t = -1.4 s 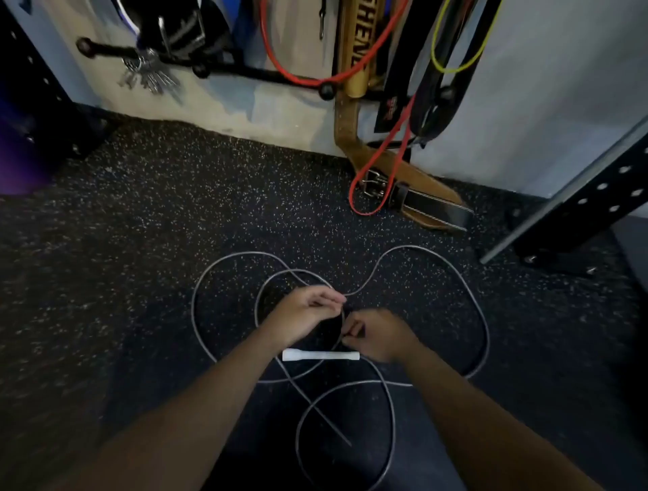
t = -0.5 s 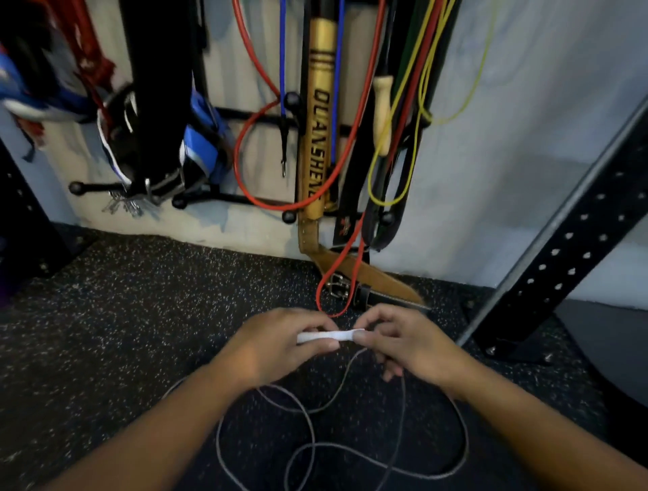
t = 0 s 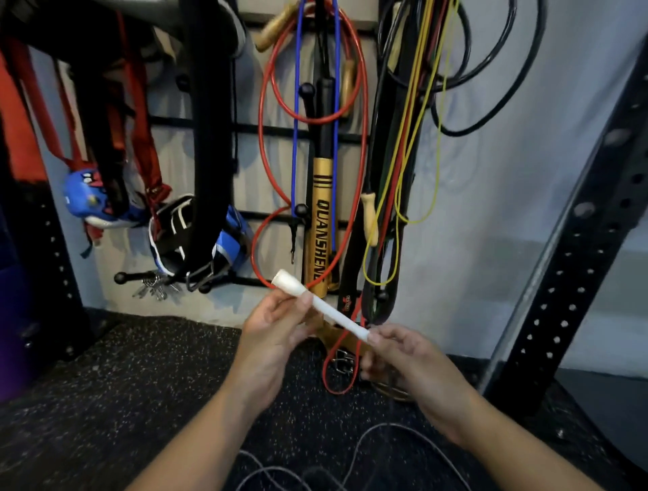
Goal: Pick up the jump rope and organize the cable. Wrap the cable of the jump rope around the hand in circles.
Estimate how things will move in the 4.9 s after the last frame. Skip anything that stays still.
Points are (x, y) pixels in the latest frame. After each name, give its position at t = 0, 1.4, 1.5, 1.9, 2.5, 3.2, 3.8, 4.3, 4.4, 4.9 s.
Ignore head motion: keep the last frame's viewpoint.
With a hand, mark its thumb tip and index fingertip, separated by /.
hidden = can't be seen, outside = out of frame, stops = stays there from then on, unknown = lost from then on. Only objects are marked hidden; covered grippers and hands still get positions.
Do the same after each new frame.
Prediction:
gray jump rope with white handle: (324, 307) (342, 283) (339, 283) (381, 307) (348, 368) (362, 324) (356, 287) (390, 316) (393, 320) (359, 255)
left hand: (311, 301)/(308, 292) (358, 295)/(357, 285) (355, 294)/(354, 283) (383, 310)/(378, 291) (371, 350)/(391, 309) (340, 283)/(349, 271) (323, 282)/(323, 274) (387, 311)/(394, 322) (385, 316)/(389, 338) (347, 246)/(367, 258)
right hand: (372, 335)/(361, 339) (399, 291)/(372, 306) (391, 292)/(370, 305) (374, 314)/(380, 328) (373, 333)/(363, 334) (412, 291)/(407, 315) (400, 288)/(393, 310) (381, 320)/(385, 330) (384, 326)/(386, 333) (427, 260)/(410, 296)

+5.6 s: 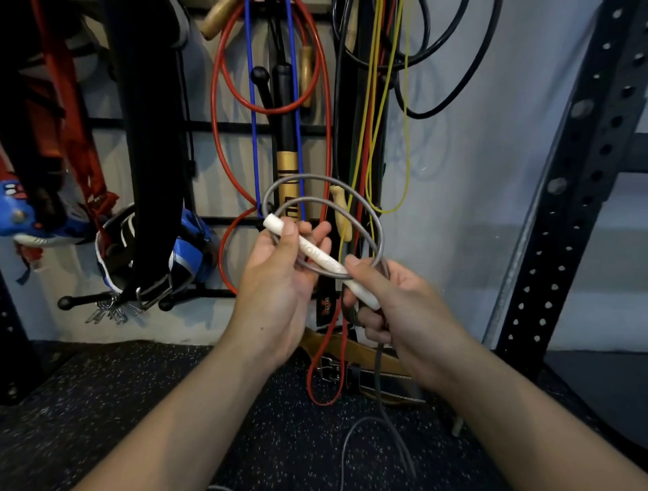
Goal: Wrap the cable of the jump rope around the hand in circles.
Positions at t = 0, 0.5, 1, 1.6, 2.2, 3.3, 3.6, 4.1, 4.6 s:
gray jump rope with white handle: (322, 259) (340, 283) (316, 325) (310, 322) (314, 255) (321, 357) (357, 354) (323, 278) (335, 258)
left hand: (295, 225)/(310, 222) (311, 293)/(313, 255) (356, 298)/(361, 269) (338, 274)/(349, 293) (262, 226)/(286, 225) (386, 294)/(374, 319) (368, 290)/(343, 320) (281, 216)/(299, 233) (311, 237)/(325, 238)
right hand: (348, 257)/(346, 272) (378, 261)/(372, 281) (330, 262)/(349, 256) (367, 252)/(376, 265) (356, 258)/(329, 291) (345, 324)/(363, 336) (345, 315)/(365, 324) (416, 254)/(343, 272) (368, 248)/(368, 262)

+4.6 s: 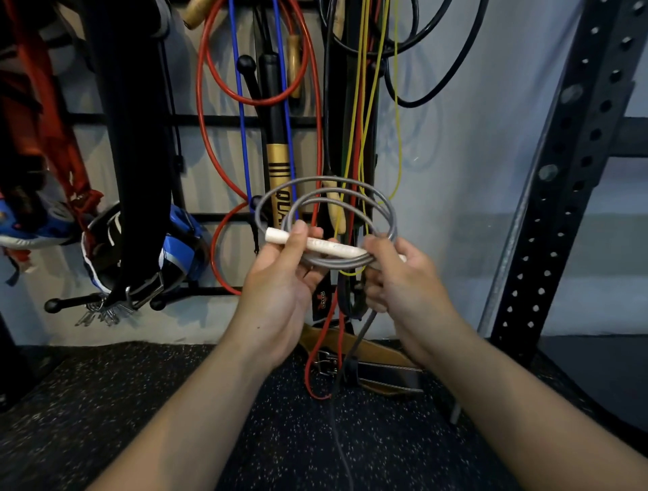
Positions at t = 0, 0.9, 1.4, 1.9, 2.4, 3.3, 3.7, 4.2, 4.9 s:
gray jump rope with white handle: (329, 248) (336, 321) (347, 316) (318, 239) (328, 252) (377, 336) (387, 346) (327, 252) (332, 268)
left hand: (304, 227)/(318, 228) (366, 301)/(365, 256) (355, 274)/(365, 241) (279, 215)/(268, 203) (289, 240)/(288, 229) (377, 304)/(376, 218) (384, 297)/(387, 299) (271, 201)/(305, 221) (310, 236)/(329, 242)
right hand: (362, 237)/(363, 251) (335, 254)/(356, 249) (389, 218)/(360, 253) (373, 234)/(343, 272) (377, 239)/(366, 263) (334, 279)/(349, 263) (349, 268)/(364, 259) (444, 189)/(393, 256) (357, 258)/(347, 267)

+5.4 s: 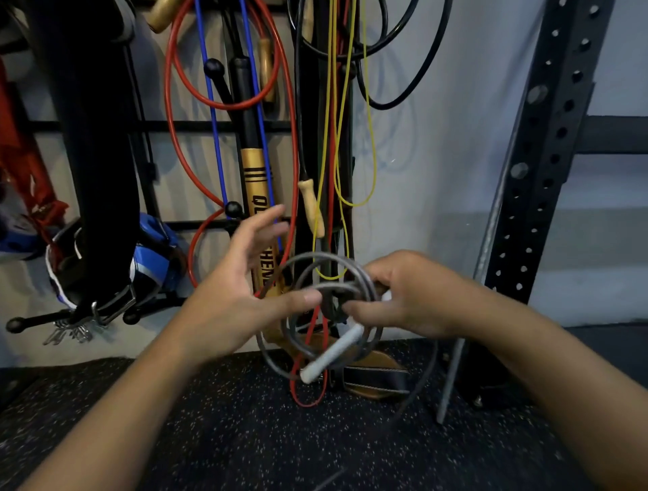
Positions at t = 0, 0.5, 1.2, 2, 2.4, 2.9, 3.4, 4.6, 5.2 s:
gray jump rope with white handle: (339, 329) (331, 318) (318, 364) (285, 240) (302, 242) (324, 300) (344, 381) (315, 270) (338, 307)
left hand: (326, 302)/(292, 206) (358, 371)/(360, 242) (349, 346)/(351, 305) (250, 214)/(256, 229) (272, 230)/(274, 233) (340, 322)/(334, 253) (350, 339)/(330, 346) (291, 246)/(309, 256) (377, 380)/(376, 259)
right hand: (343, 309)/(352, 313) (325, 341)/(348, 299) (300, 297)/(335, 270) (337, 238)/(304, 276) (362, 223)/(341, 244) (318, 277)/(324, 284) (308, 311)/(324, 294) (348, 256)/(342, 281) (337, 324)/(353, 325)

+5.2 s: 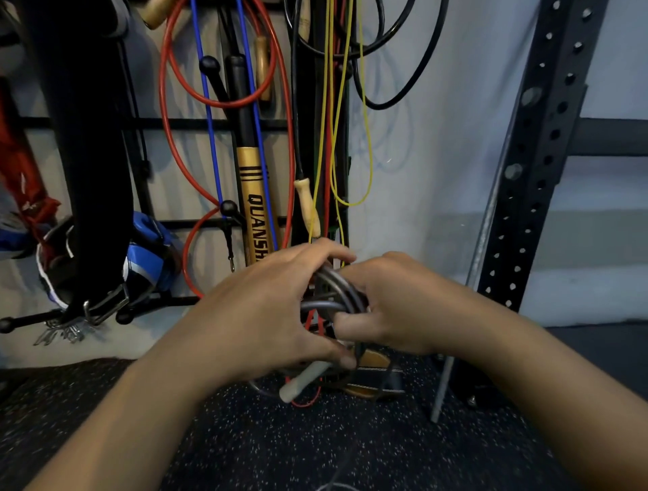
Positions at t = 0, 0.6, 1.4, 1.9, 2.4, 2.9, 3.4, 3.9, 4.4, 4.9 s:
gray jump rope with white handle: (334, 306) (332, 382) (348, 357) (319, 259) (309, 247) (327, 272) (328, 376) (313, 312) (257, 230) (294, 253)
left hand: (372, 378)/(372, 257) (359, 345)/(355, 328) (362, 327)/(360, 313) (290, 237)/(294, 242) (276, 240)/(287, 242) (319, 288)/(265, 194) (331, 329)/(329, 331) (321, 292)/(317, 307) (225, 202)/(256, 204) (271, 231)/(310, 217)
right hand: (332, 322)/(349, 323) (300, 282)/(338, 262) (346, 211)/(345, 274) (357, 255)/(340, 294) (349, 241)/(334, 257) (341, 257)/(339, 266) (310, 323)/(331, 314) (336, 256)/(353, 289) (342, 243)/(305, 254) (319, 243)/(331, 251)

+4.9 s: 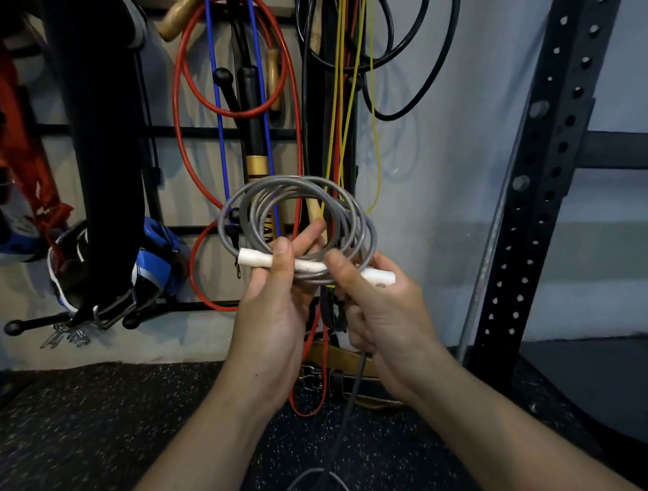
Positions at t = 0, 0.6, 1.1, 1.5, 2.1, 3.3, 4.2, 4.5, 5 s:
gray jump rope with white handle: (306, 263) (320, 272) (355, 291) (348, 311) (337, 321) (321, 258) (323, 270) (326, 267) (319, 252)
left hand: (284, 241)/(321, 228) (304, 261)/(339, 258) (333, 313)/(273, 185) (371, 356)/(358, 204) (346, 304)/(340, 228) (303, 266)/(292, 271) (329, 307)/(306, 252) (319, 287)/(316, 299) (293, 251)/(300, 269)
right hand: (331, 254)/(342, 261) (344, 254)/(353, 262) (366, 265)/(375, 263) (327, 325)/(325, 269) (347, 242)/(349, 227) (345, 259)/(350, 280) (340, 278)/(350, 296) (341, 271)/(349, 295) (401, 206)/(377, 270)

